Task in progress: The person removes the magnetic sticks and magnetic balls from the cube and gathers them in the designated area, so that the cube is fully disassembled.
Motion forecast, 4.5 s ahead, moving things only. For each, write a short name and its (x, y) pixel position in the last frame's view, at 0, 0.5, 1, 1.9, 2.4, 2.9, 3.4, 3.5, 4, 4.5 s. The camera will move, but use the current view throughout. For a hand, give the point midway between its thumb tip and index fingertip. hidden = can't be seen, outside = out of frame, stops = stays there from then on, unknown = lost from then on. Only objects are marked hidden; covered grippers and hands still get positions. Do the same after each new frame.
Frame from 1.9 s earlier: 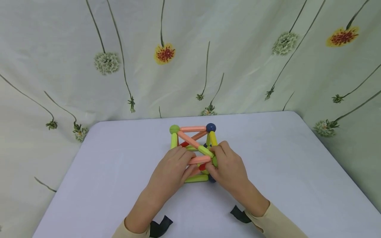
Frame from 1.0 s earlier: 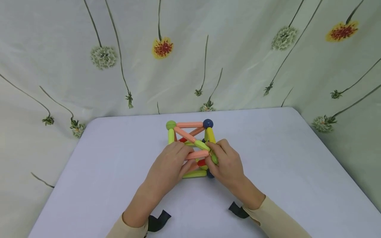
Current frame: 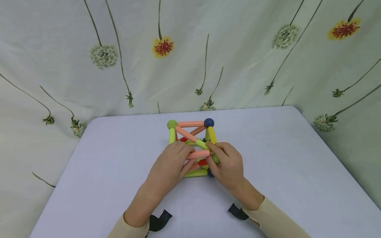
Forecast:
green magnetic ball: (217, 157) (219, 158) (219, 158) (218, 160) (219, 161) (221, 162) (222, 162) stops
right hand: (200, 147) (202, 152) (206, 158) (203, 161) (204, 161) (203, 162) (204, 164) (205, 164) (206, 163) (206, 167)

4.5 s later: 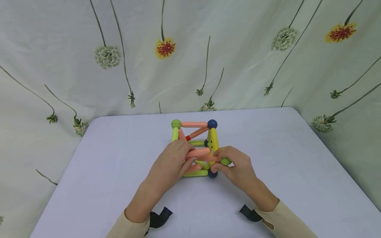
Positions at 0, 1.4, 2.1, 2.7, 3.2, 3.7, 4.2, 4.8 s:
green magnetic ball: (226, 161) (247, 135) (236, 128) stops
long pink magnetic stick: (209, 159) (253, 155) hidden hidden hidden (245, 152) (242, 156) (242, 156)
right hand: (207, 165) (234, 133) (227, 129) (226, 128) (231, 129) (234, 146) (216, 135) (208, 132)

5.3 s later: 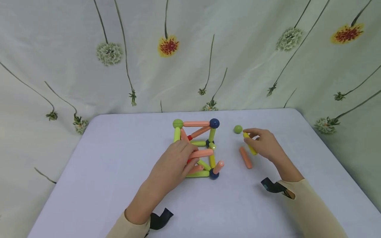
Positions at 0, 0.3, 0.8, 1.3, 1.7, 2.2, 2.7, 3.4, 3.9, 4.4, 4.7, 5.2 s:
long yellow magnetic stick: (250, 143) (253, 157) stops
long pink magnetic stick: (218, 167) (218, 167) (218, 167) (226, 177) (228, 180) (253, 156) (259, 158) (255, 157) stops
long pink magnetic stick: (201, 153) (201, 153) (201, 153) (201, 153) (201, 153) (201, 153) (201, 153) (196, 160) (223, 166) (264, 152) (261, 156) (259, 158)
left hand: (191, 157) (192, 157) (191, 156) (191, 156) (192, 157) (193, 159) (183, 158) (177, 161) stops
right hand: (235, 136) (241, 148) (217, 154) (217, 178) (217, 179) (242, 152) (249, 151) (188, 165) (215, 166) (257, 153) (255, 157) (212, 155)

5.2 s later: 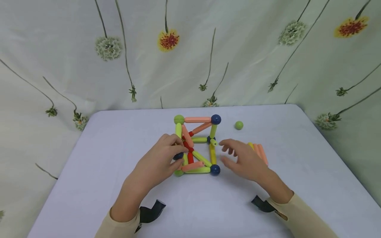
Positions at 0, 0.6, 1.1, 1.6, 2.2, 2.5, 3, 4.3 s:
long pink magnetic stick: (193, 166) (190, 175) (194, 183) (233, 156) (267, 152) stops
short red magnetic stick: (190, 157) (190, 157) (190, 157) (190, 157) (190, 157) (190, 157) (190, 160) (216, 156)
right hand: (213, 151) (182, 178) (188, 182) (227, 157) (261, 154) (247, 148) (187, 160) (209, 156)

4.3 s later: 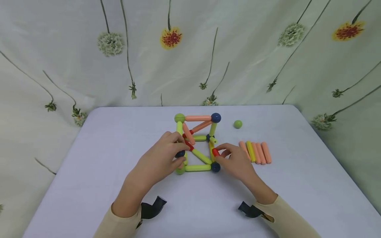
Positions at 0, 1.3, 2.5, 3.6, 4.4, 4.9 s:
short red magnetic stick: (216, 153) hidden (256, 180) (256, 180) (256, 180) hidden
short lime green magnetic stick: (186, 159) (186, 159) (190, 155) (265, 175) hidden hidden
right hand: (209, 153) (223, 159) (184, 158) (257, 175) (225, 149) (209, 141)

